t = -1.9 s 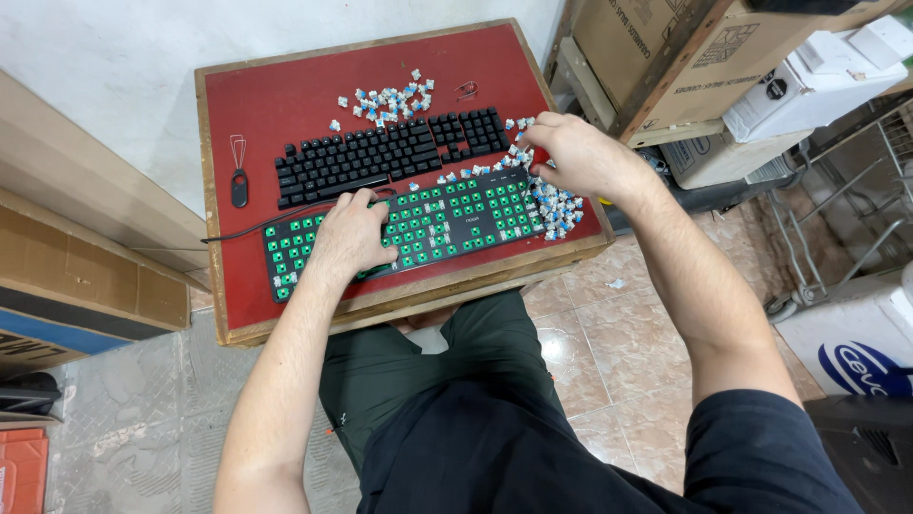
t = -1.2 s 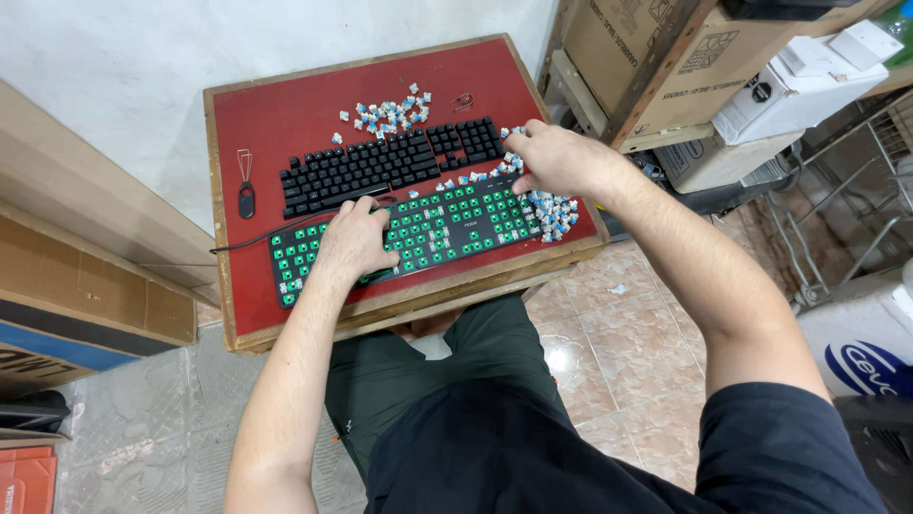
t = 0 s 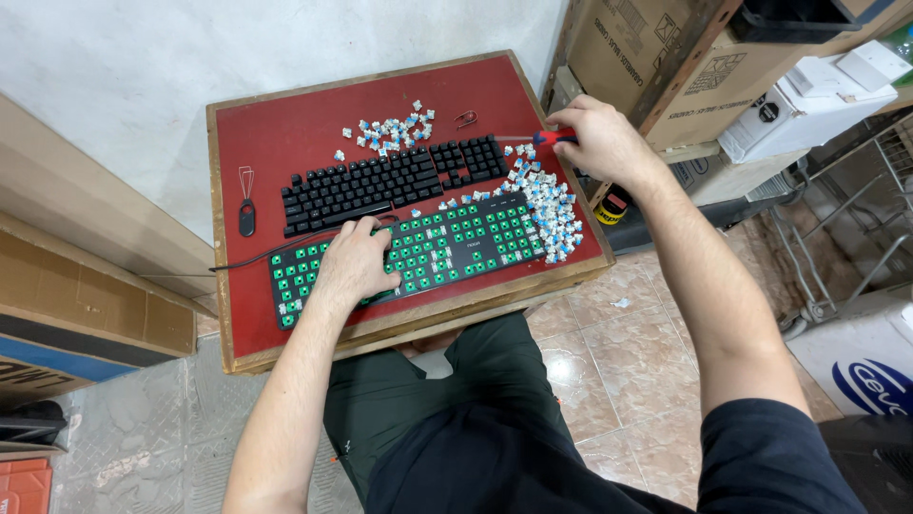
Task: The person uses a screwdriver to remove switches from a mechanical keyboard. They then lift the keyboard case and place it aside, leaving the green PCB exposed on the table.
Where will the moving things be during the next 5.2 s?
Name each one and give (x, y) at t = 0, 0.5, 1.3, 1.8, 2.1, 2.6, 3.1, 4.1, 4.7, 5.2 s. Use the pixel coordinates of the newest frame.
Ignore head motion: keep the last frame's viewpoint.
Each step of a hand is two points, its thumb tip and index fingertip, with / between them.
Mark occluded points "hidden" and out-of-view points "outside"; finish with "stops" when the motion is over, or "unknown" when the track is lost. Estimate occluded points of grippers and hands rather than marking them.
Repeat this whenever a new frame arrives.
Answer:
red and blue screwdriver: (542, 138) (497, 118) stops
black keyboard top plate: (411, 257) (411, 257) (411, 257) (411, 257) (411, 257) (411, 257) (407, 251) (378, 188) (386, 176) (384, 177)
left hand: (394, 277)/(384, 253) (395, 279)/(384, 254) (396, 276)/(386, 253) (396, 277)/(387, 252) (395, 276)/(386, 252) (395, 280)/(385, 252) (395, 275)/(383, 251) (367, 208)/(355, 184) (369, 193)/(363, 173) (405, 228)/(394, 205)
right hand: (555, 148)/(550, 123) (504, 125)/(508, 115) (525, 218)/(528, 216) (525, 226)/(532, 224) (500, 185)/(499, 181) (475, 114)/(471, 112) (489, 152)/(487, 146) (471, 230)/(466, 226) (464, 243)/(460, 240) (465, 240)/(461, 237)

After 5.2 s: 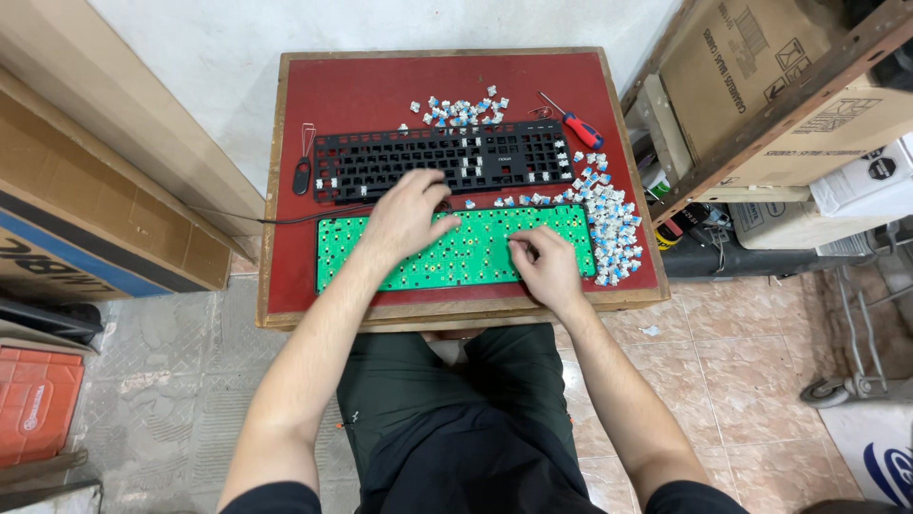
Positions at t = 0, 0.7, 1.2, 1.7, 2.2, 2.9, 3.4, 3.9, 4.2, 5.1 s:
red and blue screwdriver: (573, 121) (579, 112) (518, 217) (521, 221) (509, 217) (510, 208) (515, 209) (541, 155) (591, 111) (574, 125)
left hand: (454, 219)/(447, 192) (469, 282)/(456, 229) (471, 293)/(447, 218) (464, 296)/(455, 211) (461, 296)/(457, 211) (461, 298)/(466, 215) (460, 288)/(464, 217) (458, 290)/(461, 219) stops
right hand: (513, 243)/(509, 239) (584, 125)/(591, 111) (540, 224)/(521, 208) (546, 235)/(530, 216) (533, 220)/(514, 210) (534, 206)/(515, 201) (542, 210)/(521, 205) (561, 157)/(559, 145) (587, 130)/(601, 119) (586, 260)/(586, 251)

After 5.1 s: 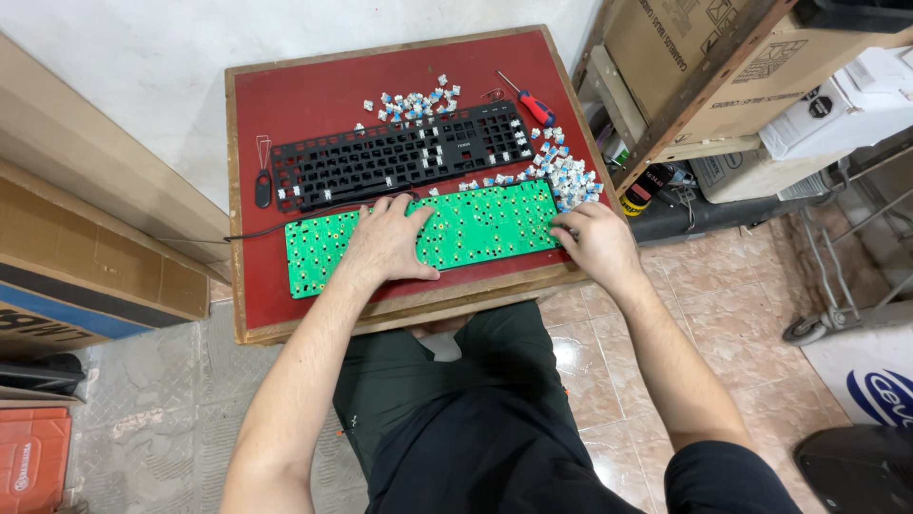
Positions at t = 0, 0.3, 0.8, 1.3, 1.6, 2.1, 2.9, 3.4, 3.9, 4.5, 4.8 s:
green keyboard circuit board: (424, 237) (424, 237) (424, 236) (420, 208) (410, 203) (405, 215) (416, 242) (419, 242) stops
left hand: (438, 278)/(428, 212) (440, 277)/(426, 213) (439, 278)/(425, 215) (433, 252)/(416, 191) (426, 251)/(411, 179) (413, 221)/(418, 194) (424, 275)/(414, 257) (463, 257)/(464, 251) stops
right hand: (556, 230)/(555, 222) (563, 242)/(566, 240) (564, 244)/(571, 233) (538, 216)/(553, 209) (554, 185)/(583, 146) (523, 181)/(524, 177) (496, 246)/(494, 231) (481, 251)/(479, 248) stops

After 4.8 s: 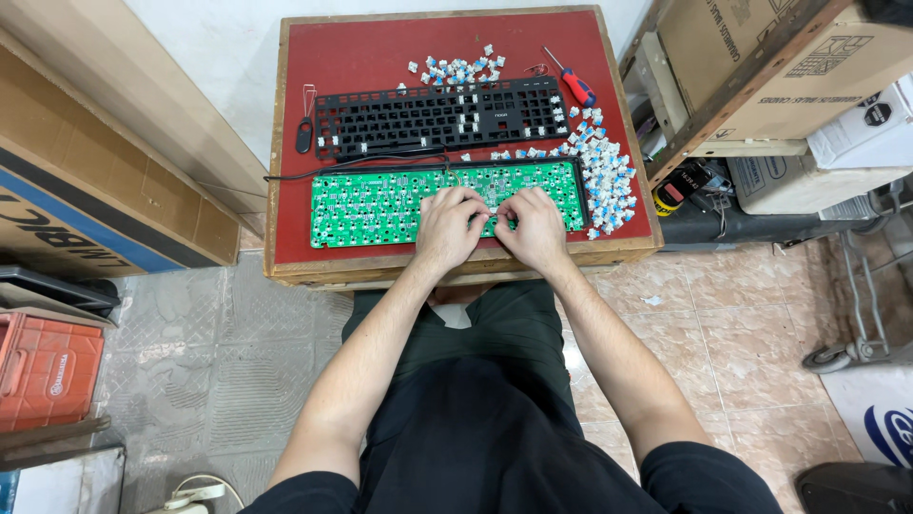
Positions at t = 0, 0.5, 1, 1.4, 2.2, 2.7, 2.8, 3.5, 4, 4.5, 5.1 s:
left hand: (484, 217)/(486, 217) (485, 217)/(487, 216) (485, 217)/(488, 215) (485, 217)/(489, 216) (484, 216)/(488, 216) (485, 215)/(487, 216) (486, 216)/(488, 216) (484, 216)/(488, 215) (484, 216)/(487, 216) (482, 216)/(488, 216) (472, 202)/(477, 200)

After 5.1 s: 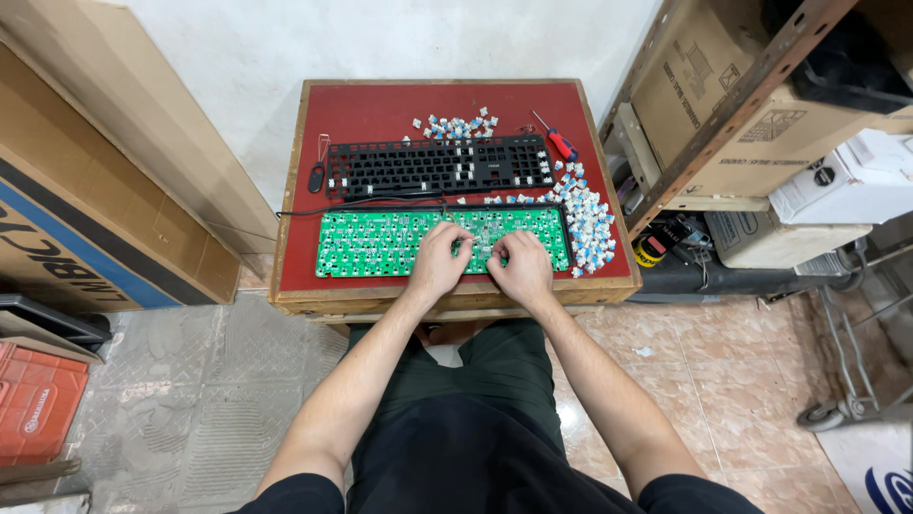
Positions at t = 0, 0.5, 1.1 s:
keyboard cable with white connector: (364, 201) (342, 207) (310, 211)
left hand: (468, 242)/(473, 240) (417, 174)/(418, 167) (387, 190)/(389, 188)
right hand: (497, 256)/(498, 257) (473, 275)/(484, 246) (474, 289)/(463, 215)

